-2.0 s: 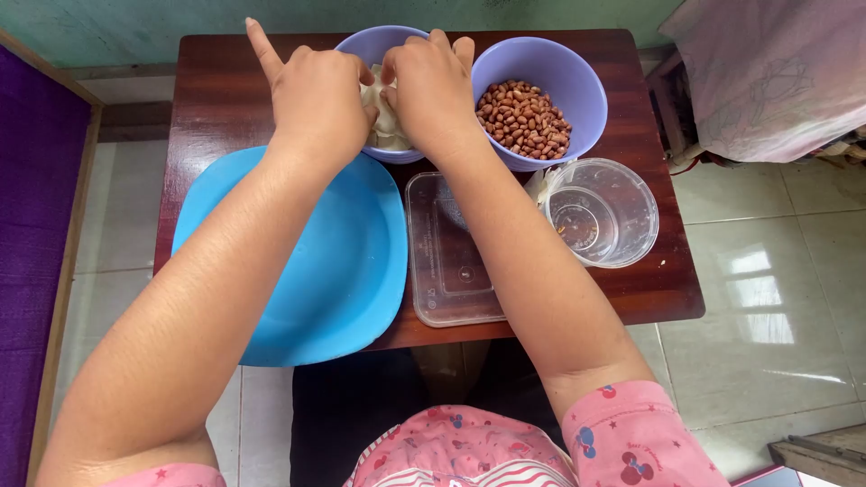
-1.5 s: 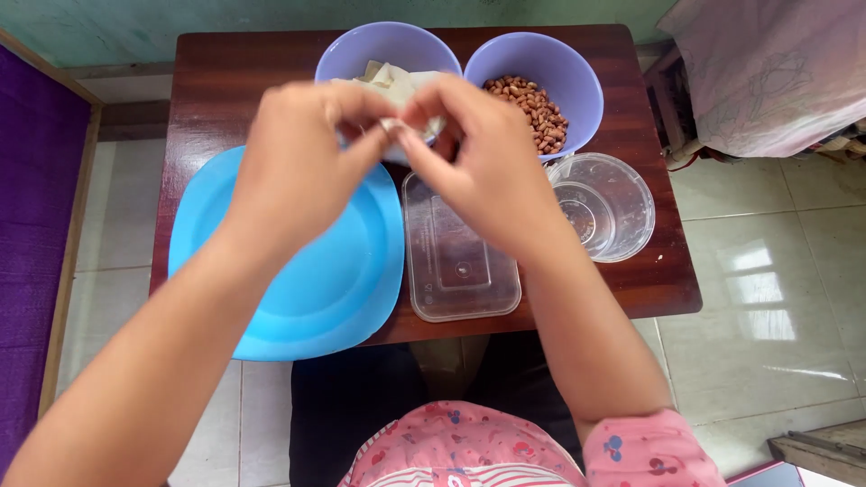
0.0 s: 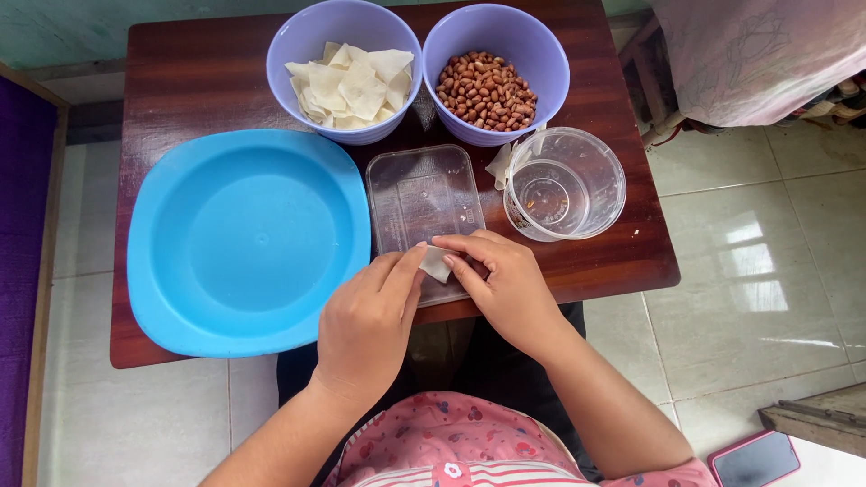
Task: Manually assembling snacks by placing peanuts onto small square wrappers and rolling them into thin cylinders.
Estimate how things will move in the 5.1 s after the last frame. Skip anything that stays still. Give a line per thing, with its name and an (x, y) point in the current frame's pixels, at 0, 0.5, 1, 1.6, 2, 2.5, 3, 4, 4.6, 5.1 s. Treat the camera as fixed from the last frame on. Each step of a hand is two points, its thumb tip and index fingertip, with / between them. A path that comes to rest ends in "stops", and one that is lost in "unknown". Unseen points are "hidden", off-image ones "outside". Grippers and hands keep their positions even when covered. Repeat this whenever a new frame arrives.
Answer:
small square white wrapper: (436, 262) (437, 251) (437, 245) (446, 247) (435, 248) (435, 248) (435, 248) (432, 245) (440, 254) (438, 258)
left hand: (416, 275)/(423, 251) (391, 266)/(398, 253) (432, 272)/(431, 259) (445, 240)/(442, 225) (441, 70)/(455, 81) (453, 76)/(463, 88) (457, 77)/(462, 96) (429, 284)/(430, 265) stops
right hand: (449, 258)/(432, 242) (446, 252)/(438, 231) (442, 261)/(440, 247) (483, 229)/(476, 215) (500, 85)/(482, 75) (508, 99)/(500, 115) (503, 105)/(504, 113) (443, 258)/(433, 246) (441, 262)/(439, 253) (440, 262)/(436, 253)

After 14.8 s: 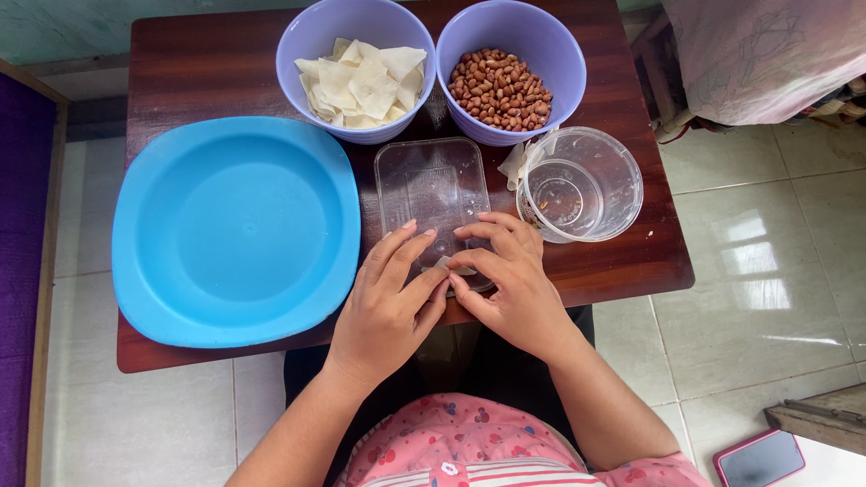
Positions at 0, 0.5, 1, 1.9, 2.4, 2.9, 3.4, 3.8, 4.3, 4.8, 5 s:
left hand: (445, 281)/(447, 273) (445, 282)/(446, 271) (440, 277)/(444, 273) (443, 282)/(449, 274) (443, 281)/(449, 273) (443, 282)/(449, 274) (443, 283)/(449, 273) (444, 281)/(448, 271) (441, 275)/(441, 261) stops
right hand: (450, 278)/(450, 270) (460, 289)/(456, 261) (531, 237)/(557, 223) (482, 270)/(453, 259) (478, 273)/(446, 262) (478, 273)/(447, 263) (474, 275)/(443, 261) (458, 275)/(451, 265) (456, 269)/(453, 264) stops

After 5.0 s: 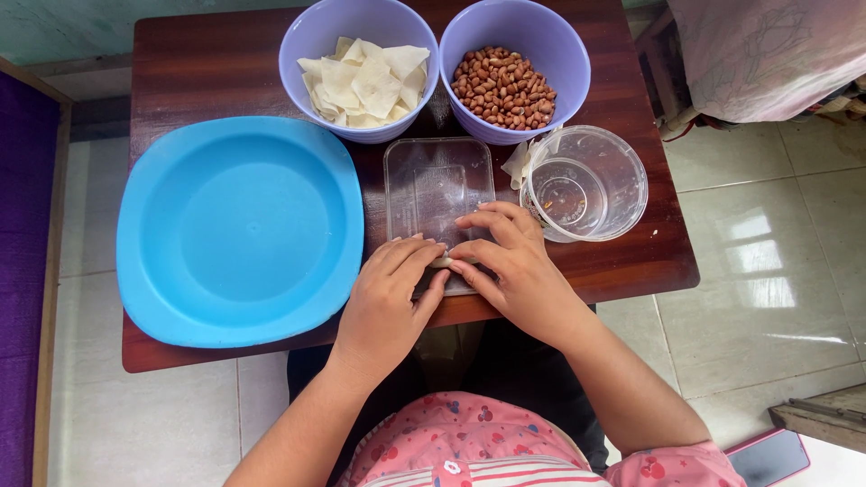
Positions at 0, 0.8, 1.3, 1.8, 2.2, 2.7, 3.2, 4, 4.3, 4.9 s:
small square white wrapper: (442, 261) (454, 274) (455, 270) stops
clear rectangular plastic lid: (441, 216) (454, 232) stops
left hand: (443, 271)/(443, 253) (459, 284)/(457, 267) (450, 278)/(454, 267) (447, 274)/(447, 264) stops

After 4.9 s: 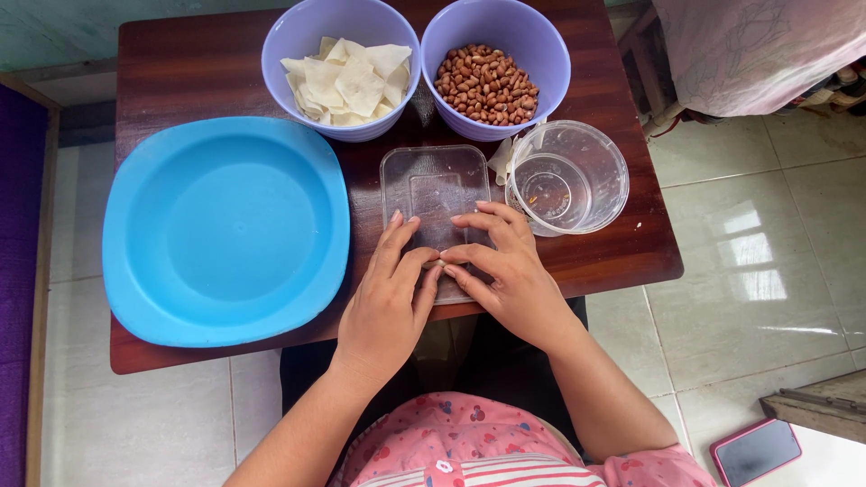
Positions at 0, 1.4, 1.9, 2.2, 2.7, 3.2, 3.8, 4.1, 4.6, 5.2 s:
small square white wrapper: (441, 262) (446, 262) (447, 263) (454, 264) (360, 283) (279, 273) (288, 277) (288, 279) (293, 270) (293, 270)
left hand: (439, 269)/(434, 258) (438, 270)/(433, 261) (436, 270)/(436, 257) (442, 277)/(441, 256) (354, 293)/(355, 270) (266, 276)/(266, 271) (278, 284)/(276, 279) (285, 290)/(278, 280) (319, 105)/(317, 95) (337, 81)/(341, 62)
right hand: (448, 268)/(443, 258) (446, 272)/(445, 258) (447, 270)/(446, 260) (448, 270)/(447, 258) (364, 292)/(360, 276) (285, 274)/(290, 268) (296, 272)/(296, 270) (296, 277)/(295, 270) (365, 69)/(354, 73) (386, 67)/(379, 67)

